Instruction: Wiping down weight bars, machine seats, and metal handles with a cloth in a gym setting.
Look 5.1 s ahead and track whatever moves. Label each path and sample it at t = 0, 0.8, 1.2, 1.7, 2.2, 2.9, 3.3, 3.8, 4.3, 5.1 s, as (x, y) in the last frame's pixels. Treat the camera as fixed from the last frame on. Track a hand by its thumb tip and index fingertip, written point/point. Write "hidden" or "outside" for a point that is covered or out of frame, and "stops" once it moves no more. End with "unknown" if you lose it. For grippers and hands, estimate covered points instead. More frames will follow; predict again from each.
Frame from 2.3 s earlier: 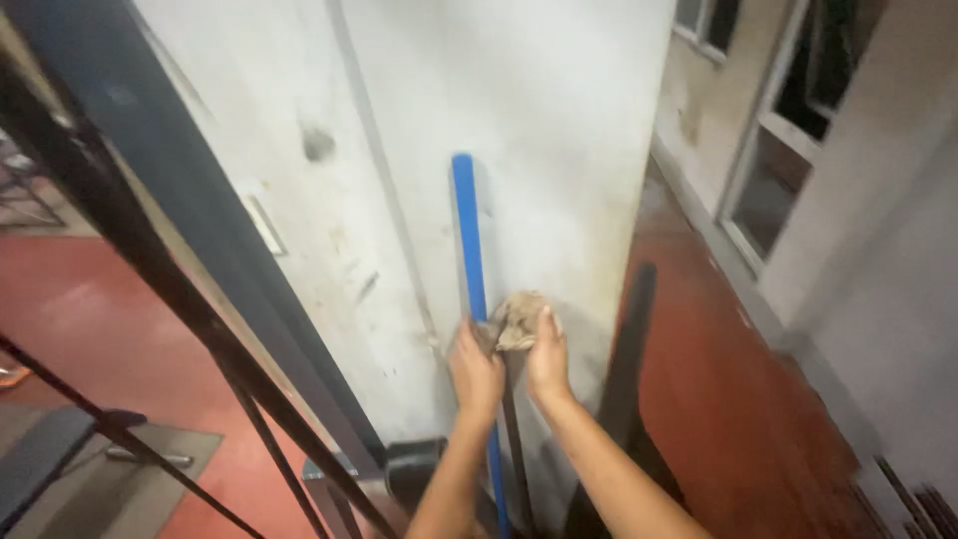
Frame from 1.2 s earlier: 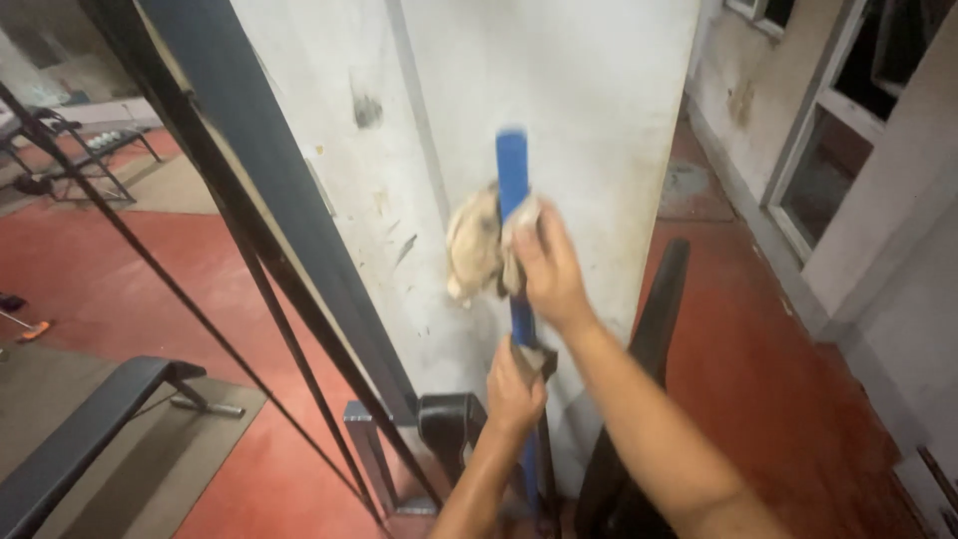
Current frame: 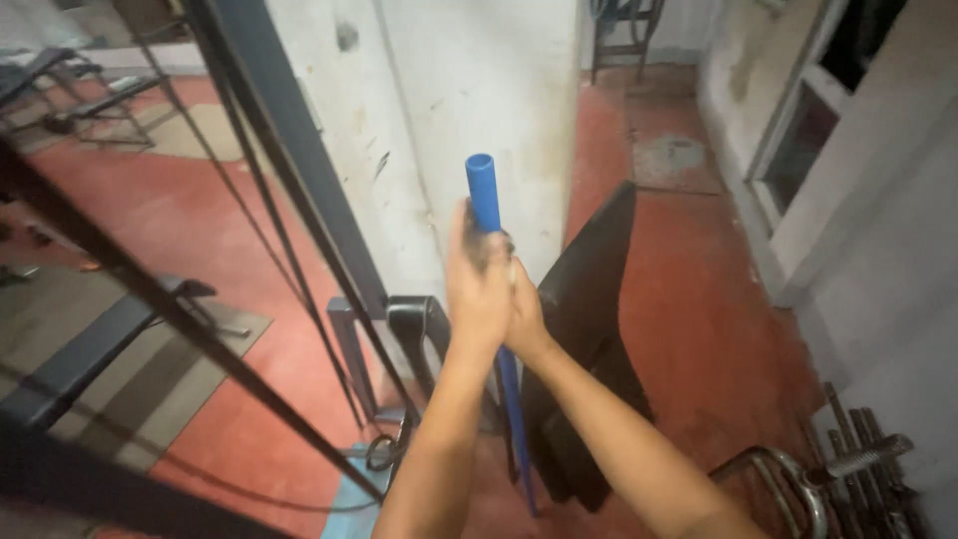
blue plastic pole: (504, 356) (520, 386) (510, 380) (513, 321) (541, 318) (600, 360) (638, 375) (698, 399) (755, 414) (920, 461)
light beige cloth: (513, 273) (510, 426) (534, 426) (525, 455) (538, 461) (592, 489) (647, 452) (699, 479) (745, 503) outside
dark brown cloth: (479, 240) (515, 329) (515, 396) (521, 357) (546, 355) (602, 390) (639, 403) (695, 425) (752, 440) (942, 489)
left hand: (498, 238)/(467, 205) (549, 330)/(525, 317) (545, 393)/(521, 381) (555, 357)/(535, 356) (579, 355)/(560, 352) (635, 386)/(615, 387) (674, 404)/(648, 401) (736, 436)/(708, 434) (793, 454)/(766, 454) outside
right hand: (490, 279)/(492, 256) (500, 386)/(504, 352) (500, 423)/(502, 401) (515, 409)/(516, 399) (526, 425)/(530, 415) (581, 428)/(592, 407) (605, 433)/(615, 418) (657, 453)/(676, 439) (702, 473)/(728, 457) outside

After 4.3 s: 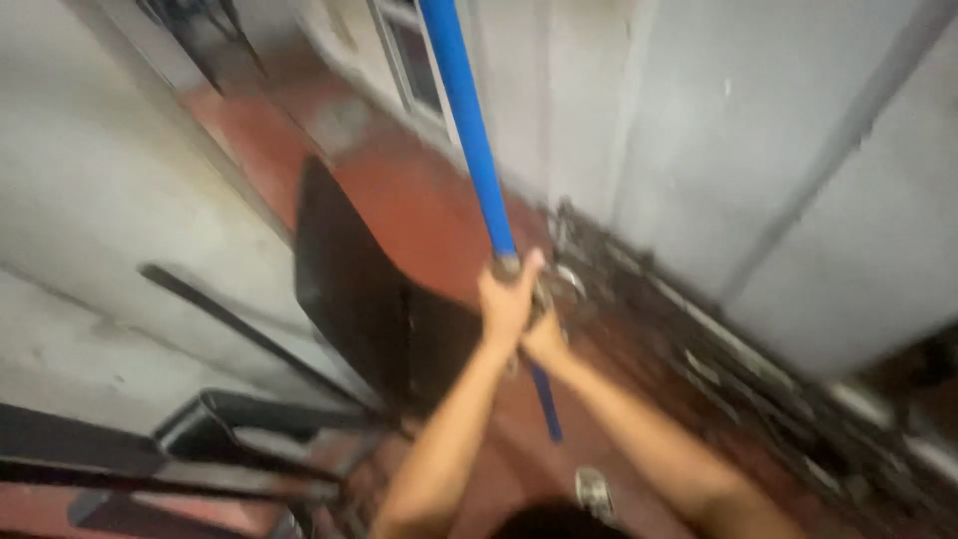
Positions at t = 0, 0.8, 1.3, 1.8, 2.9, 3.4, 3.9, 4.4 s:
blue plastic pole: (501, 243) (599, 197) (694, 226) (745, 240) (694, 279) (691, 322) (692, 353) (709, 401)
light beige cloth: (539, 307) (623, 313) (688, 337) (736, 336) (826, 401) (843, 455) (751, 410) (754, 422)
dark brown cloth: (509, 269) (618, 214) (731, 249) (787, 277) (751, 319) (712, 330) (727, 376) (701, 411)
left hand: (537, 258)/(524, 271) (653, 205)/(632, 213) (755, 237)/(733, 224) (803, 247)/(783, 249) (736, 275)/(745, 294) (696, 301)/(708, 315) (714, 348)/(734, 368) (690, 384)/(691, 388)
right hand: (502, 313)/(511, 283) (613, 295)/(617, 286) (695, 293)/(709, 292) (740, 297)/(766, 284) (819, 401)/(833, 398) (843, 460)/(850, 452) (749, 412)/(753, 402) (750, 429)/(763, 414)

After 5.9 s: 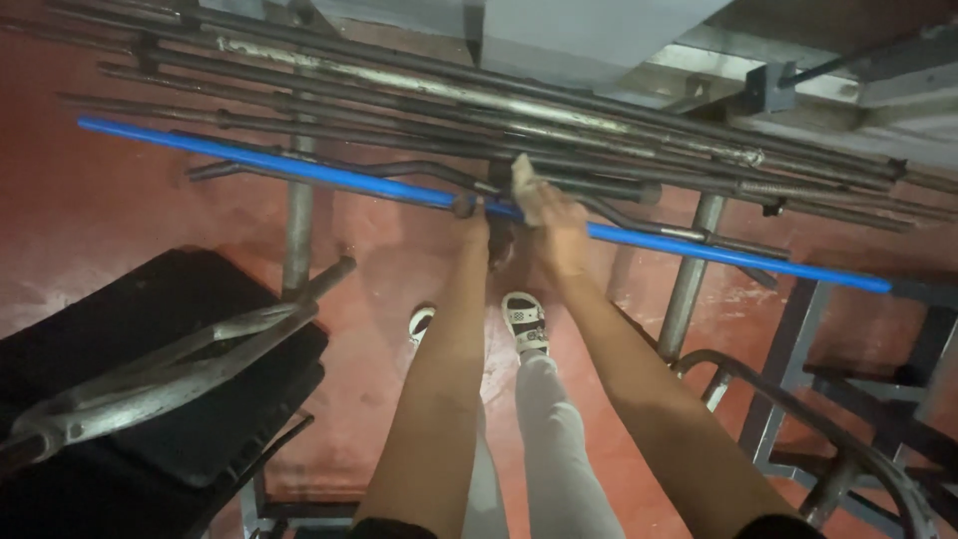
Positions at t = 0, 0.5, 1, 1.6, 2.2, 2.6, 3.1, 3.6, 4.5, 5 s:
light beige cloth: (525, 187) (521, 185) (499, 186) (384, 357) outside outside outside outside outside hidden
dark brown cloth: (494, 225) (440, 224) (415, 255) (326, 470) outside outside outside outside hidden hidden
left hand: (481, 196)/(462, 196) (486, 202)/(467, 163) (478, 231)/(459, 180) (417, 418)/(372, 379) outside outside outside outside outside outside
right hand: (551, 219)/(541, 192) (542, 222)/(532, 184) (521, 229)/(515, 188) (439, 403)/(411, 359) outside outside outside outside unknown

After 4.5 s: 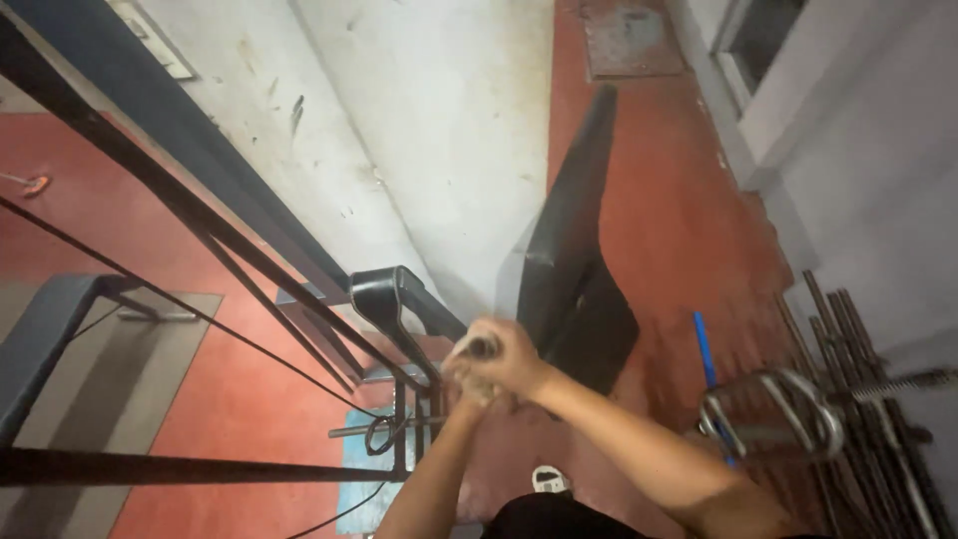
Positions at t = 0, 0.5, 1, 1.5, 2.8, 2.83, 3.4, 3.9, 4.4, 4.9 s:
light beige cloth: (472, 377) (510, 372) (548, 336) (647, 396) (696, 324) (701, 321) (755, 281) (745, 350) (762, 365) (797, 382)
dark brown cloth: hidden hidden hidden (638, 427) (696, 367) (696, 363) (687, 370) (689, 384) (691, 397) (702, 408)
black lat pulldown bar: (482, 352) (525, 379) (546, 338) (622, 350) (656, 321) (657, 314) (692, 293) (710, 271) (777, 265) (809, 299)
left hand: (486, 339)/(500, 340) (479, 374)/(500, 365) (584, 360)/(584, 350) (651, 411)/(639, 386) (725, 357)/(717, 339) (726, 355)/(714, 338) (727, 384)/(702, 375) (742, 388)/(725, 372) (733, 403)/(713, 390) (738, 415)/(724, 398)
right hand: (454, 363)/(467, 351) (492, 399)/(514, 363) (542, 330)/(570, 306) (628, 375)/(650, 345) (701, 301)/(724, 285) (701, 300)/(725, 282) (876, 268)/(817, 260) (749, 358)/(773, 325) (751, 334)/(779, 328) (780, 357)/(806, 353)

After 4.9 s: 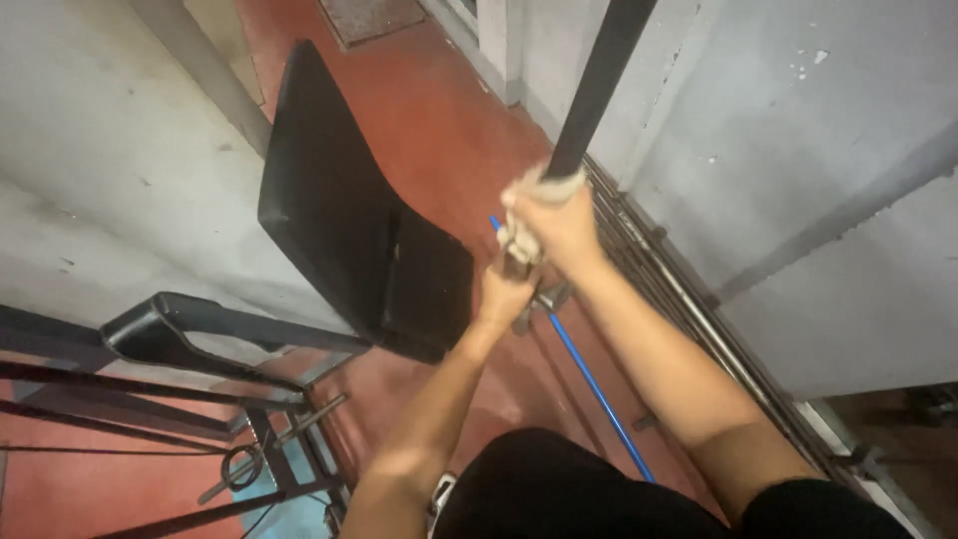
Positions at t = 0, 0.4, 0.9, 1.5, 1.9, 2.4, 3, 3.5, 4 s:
light beige cloth: (531, 210) (571, 162) (600, 218) (671, 276) (739, 260) (803, 308) (746, 351) (707, 370) (701, 375)
dark brown cloth: (515, 268) (534, 265) (586, 209) (687, 102) (697, 181) (733, 240) (685, 306) (654, 332) (647, 342)
black lat pulldown bar: (576, 135) (618, 93) (674, 101) (683, 35) (725, 203) (786, 257) (729, 315) (695, 338) (687, 347)
left hand: (541, 259)/(528, 251) (562, 269)/(548, 255) (593, 263)/(594, 235) (704, 59)/(698, 62) (689, 132)/(691, 162) (746, 192)/(746, 215) (694, 276)/(691, 287) (664, 309)/(664, 315) (656, 319)/(658, 325)
right hand: (510, 194)/(529, 181) (545, 147)/(559, 148) (589, 193)/(603, 196) (651, 261)/(660, 257) (705, 255)/(736, 255) (767, 297)/(800, 307) (730, 341)/(745, 346) (700, 379)/(712, 363) (694, 380)/(707, 369)

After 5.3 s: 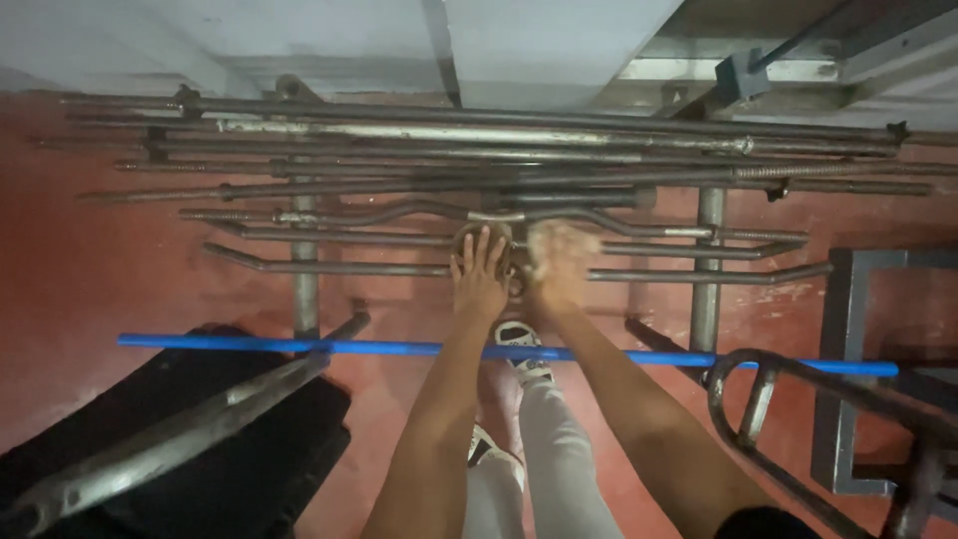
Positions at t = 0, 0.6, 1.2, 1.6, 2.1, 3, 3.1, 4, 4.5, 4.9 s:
light beige cloth: (551, 244) (520, 249) (389, 435) outside outside outside outside outside outside outside
dark brown cloth: (482, 244) (486, 242) (317, 488) outside outside outside outside outside outside outside
left hand: (509, 272)/(500, 237) (501, 274)/(481, 222) (395, 470)/(337, 422) outside outside outside outside outside outside outside
right hand: (529, 269)/(538, 228) (514, 278)/(516, 219) (414, 464)/(376, 403) outside outside outside outside outside outside outside

